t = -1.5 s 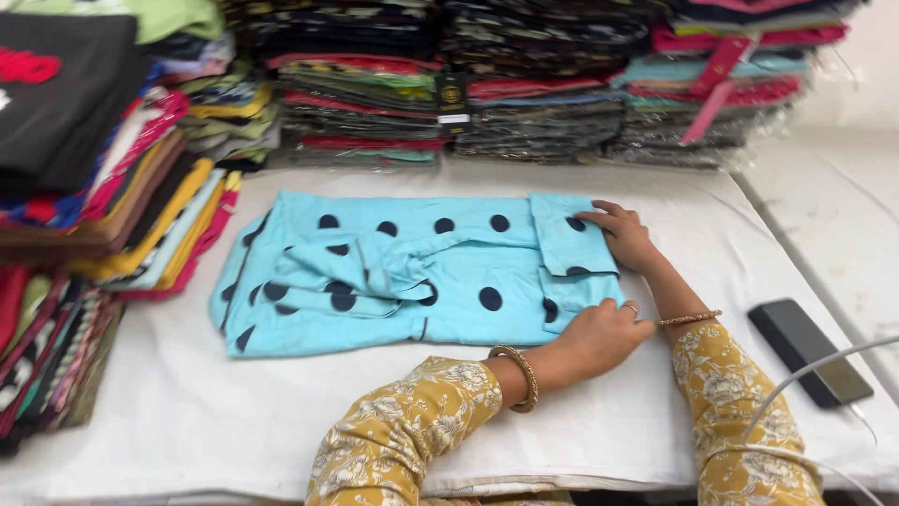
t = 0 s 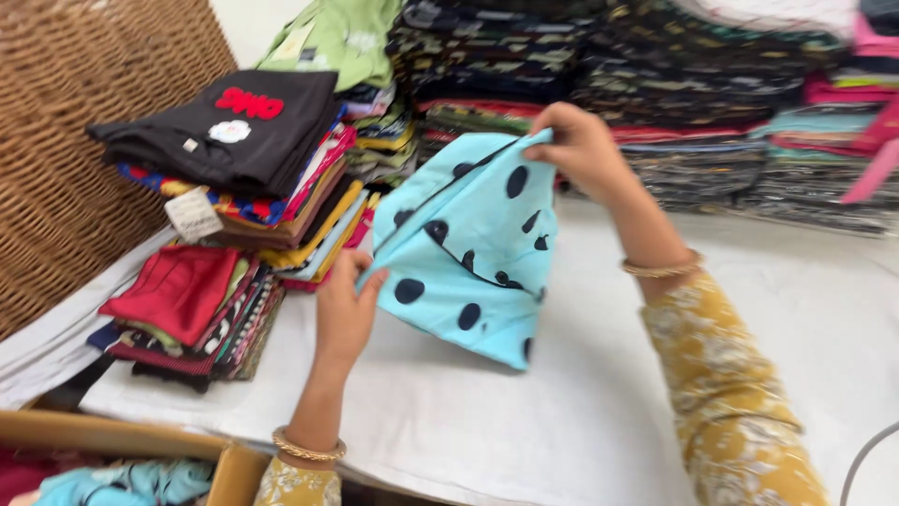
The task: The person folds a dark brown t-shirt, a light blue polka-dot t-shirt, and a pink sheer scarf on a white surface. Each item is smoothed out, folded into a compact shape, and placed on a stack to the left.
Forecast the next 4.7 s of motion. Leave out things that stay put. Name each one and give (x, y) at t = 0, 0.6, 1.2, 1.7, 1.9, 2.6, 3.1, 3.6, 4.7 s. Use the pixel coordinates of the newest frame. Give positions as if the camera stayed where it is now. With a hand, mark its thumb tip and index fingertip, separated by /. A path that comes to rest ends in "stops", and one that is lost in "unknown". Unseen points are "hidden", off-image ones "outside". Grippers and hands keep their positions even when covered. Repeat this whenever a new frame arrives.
light blue polka-dot shirt: (464, 246) (593, 233) (592, 304) (587, 314) (589, 314) (588, 314) (586, 316) (585, 319) (582, 298)
left hand: (386, 272)/(370, 268) (512, 179)/(497, 168) (481, 304)/(485, 298) (507, 271)/(505, 262) (511, 276)/(514, 254) (506, 279)/(515, 261) (523, 254)/(529, 235) (518, 235)/(518, 216) (513, 266)/(506, 239)
right hand: (522, 157)/(528, 142) (716, 190)/(732, 178) (742, 321)/(729, 308) (682, 317)/(682, 321) (685, 319)/(683, 312) (666, 317)/(677, 315) (662, 322)/(678, 332) (667, 321)/(685, 326) (663, 304)/(653, 272)

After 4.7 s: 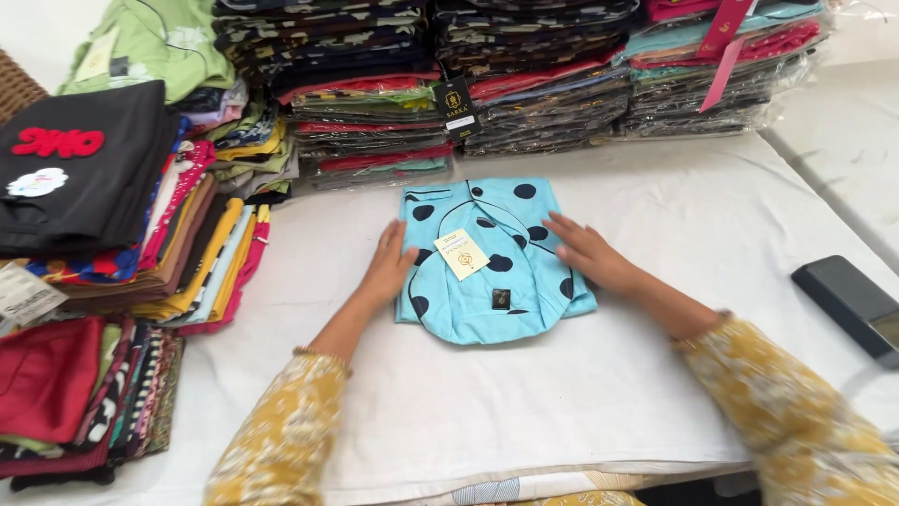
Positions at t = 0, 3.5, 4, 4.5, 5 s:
light blue polka-dot shirt: (489, 260) (126, 37) stops
pink sheer scarf: hidden hidden hidden outside (418, 300)
right hand: (558, 249)/(545, 219) (536, 230)/(532, 210) (538, 238)/(531, 218) (536, 230)/(531, 210) (543, 235)/(537, 215)

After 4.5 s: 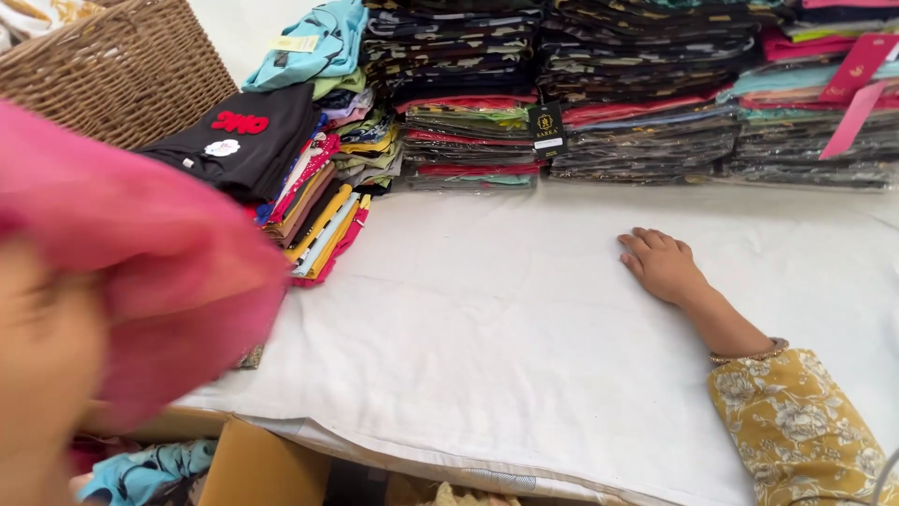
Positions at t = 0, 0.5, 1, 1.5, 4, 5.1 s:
pink sheer scarf: (155, 267) (492, 293) (498, 279) (539, 281) (430, 263) (520, 172)
left hand: (159, 230)/(158, 214) (447, 241)/(453, 190) (439, 268)/(443, 235) (456, 253)/(462, 216) unknown
right hand: (625, 256)/(623, 236) (631, 261)/(628, 241) (561, 352)/(538, 344) (867, 178)/(858, 164) (592, 328)/(573, 269) unknown

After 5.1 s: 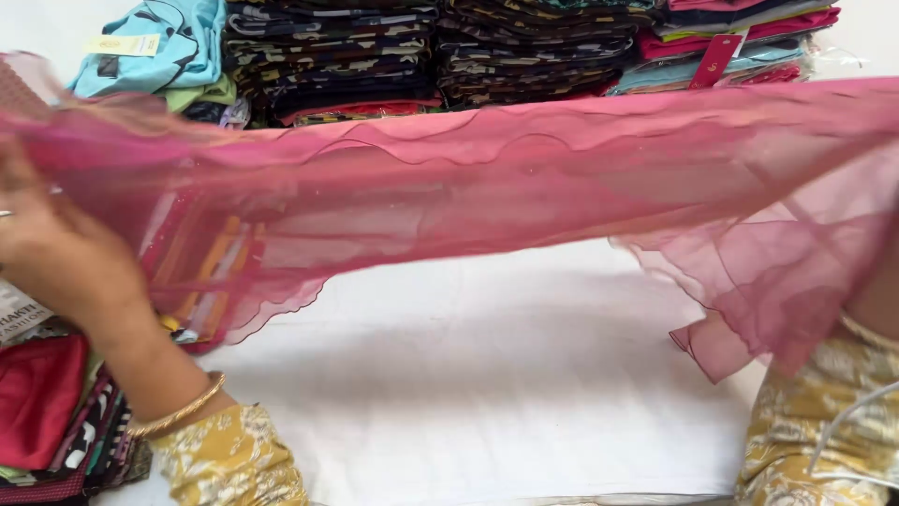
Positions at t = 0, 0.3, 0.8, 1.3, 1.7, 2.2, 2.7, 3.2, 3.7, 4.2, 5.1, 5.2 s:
pink sheer scarf: (449, 190) (449, 234) (423, 278) (453, 300) (470, 294) (490, 282) (443, 300) (428, 297) (411, 304) (457, 301) (430, 309) (429, 309)
left hand: (52, 195)/(26, 158) (177, 199)/(135, 150) (212, 214)/(159, 153) (408, 261)/(399, 226) (508, 327)/(536, 292) (512, 331)/(544, 312) (508, 336)/(525, 323) (517, 321)/(518, 320) (572, 324)/(581, 295) (541, 336)/(530, 323) (542, 334)/(540, 324) (542, 335)/(539, 326)

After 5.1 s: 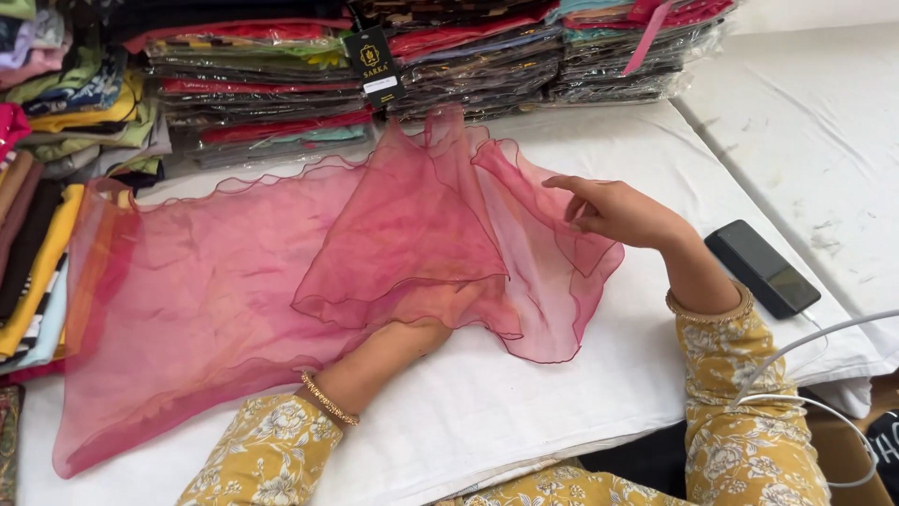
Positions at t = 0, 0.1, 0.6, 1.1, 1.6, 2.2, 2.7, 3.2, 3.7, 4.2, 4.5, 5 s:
pink sheer scarf: (351, 274) (349, 273) (349, 276) (351, 277) (352, 274) (353, 276) (353, 275) (351, 274) (430, 247) (413, 250) (382, 256) (335, 271)
left hand: (478, 288)/(474, 276) (478, 289)/(473, 277) (477, 296)/(476, 275) (477, 299)/(483, 279) (476, 293)/(478, 271) (477, 298)/(486, 273) (479, 293)/(483, 273) (475, 301)/(483, 275) (483, 340)/(488, 282) (475, 330)/(485, 275) (371, 175)/(359, 121) (112, 210)/(101, 174)
right hand: (577, 227)/(549, 182) (579, 222)/(555, 182) (570, 279)/(550, 241) (566, 269)/(554, 262) (561, 272)/(553, 257) (527, 281)/(508, 258) (504, 281)/(490, 264) (568, 218)/(556, 210) (849, 171)/(847, 161) (704, 94)/(699, 85) (387, 114)/(374, 105) (438, 117)/(423, 99)

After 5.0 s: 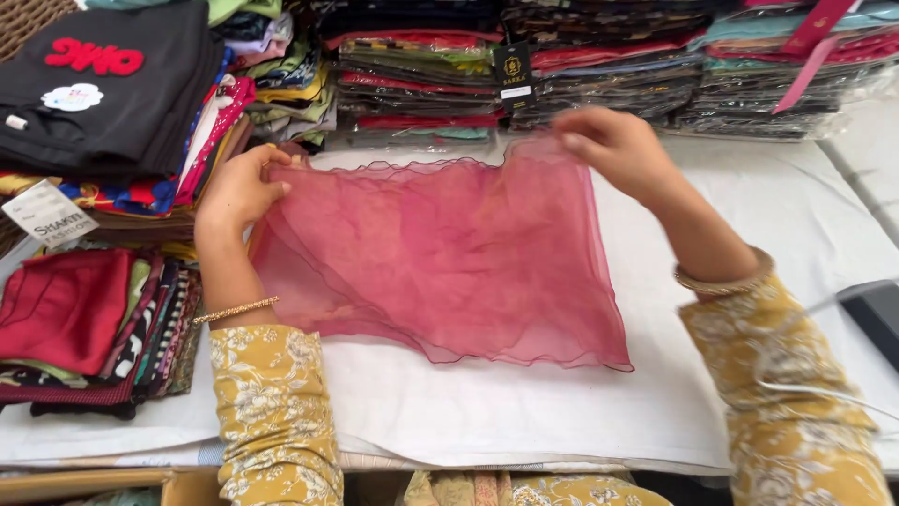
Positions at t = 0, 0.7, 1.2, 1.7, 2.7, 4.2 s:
pink sheer scarf: (442, 260) (488, 264) (545, 251) (547, 248) (457, 230) (518, 230)
left hand: (290, 181)/(288, 153) (423, 242)/(426, 202) (437, 228)/(432, 202) (461, 209)/(451, 179) (411, 196)/(405, 150) (488, 227)/(480, 188)
right hand: (562, 140)/(550, 123) (615, 219)/(614, 208) (698, 225)/(702, 229) (696, 187)/(696, 190) (511, 159)/(496, 160) (512, 188)/(522, 153)

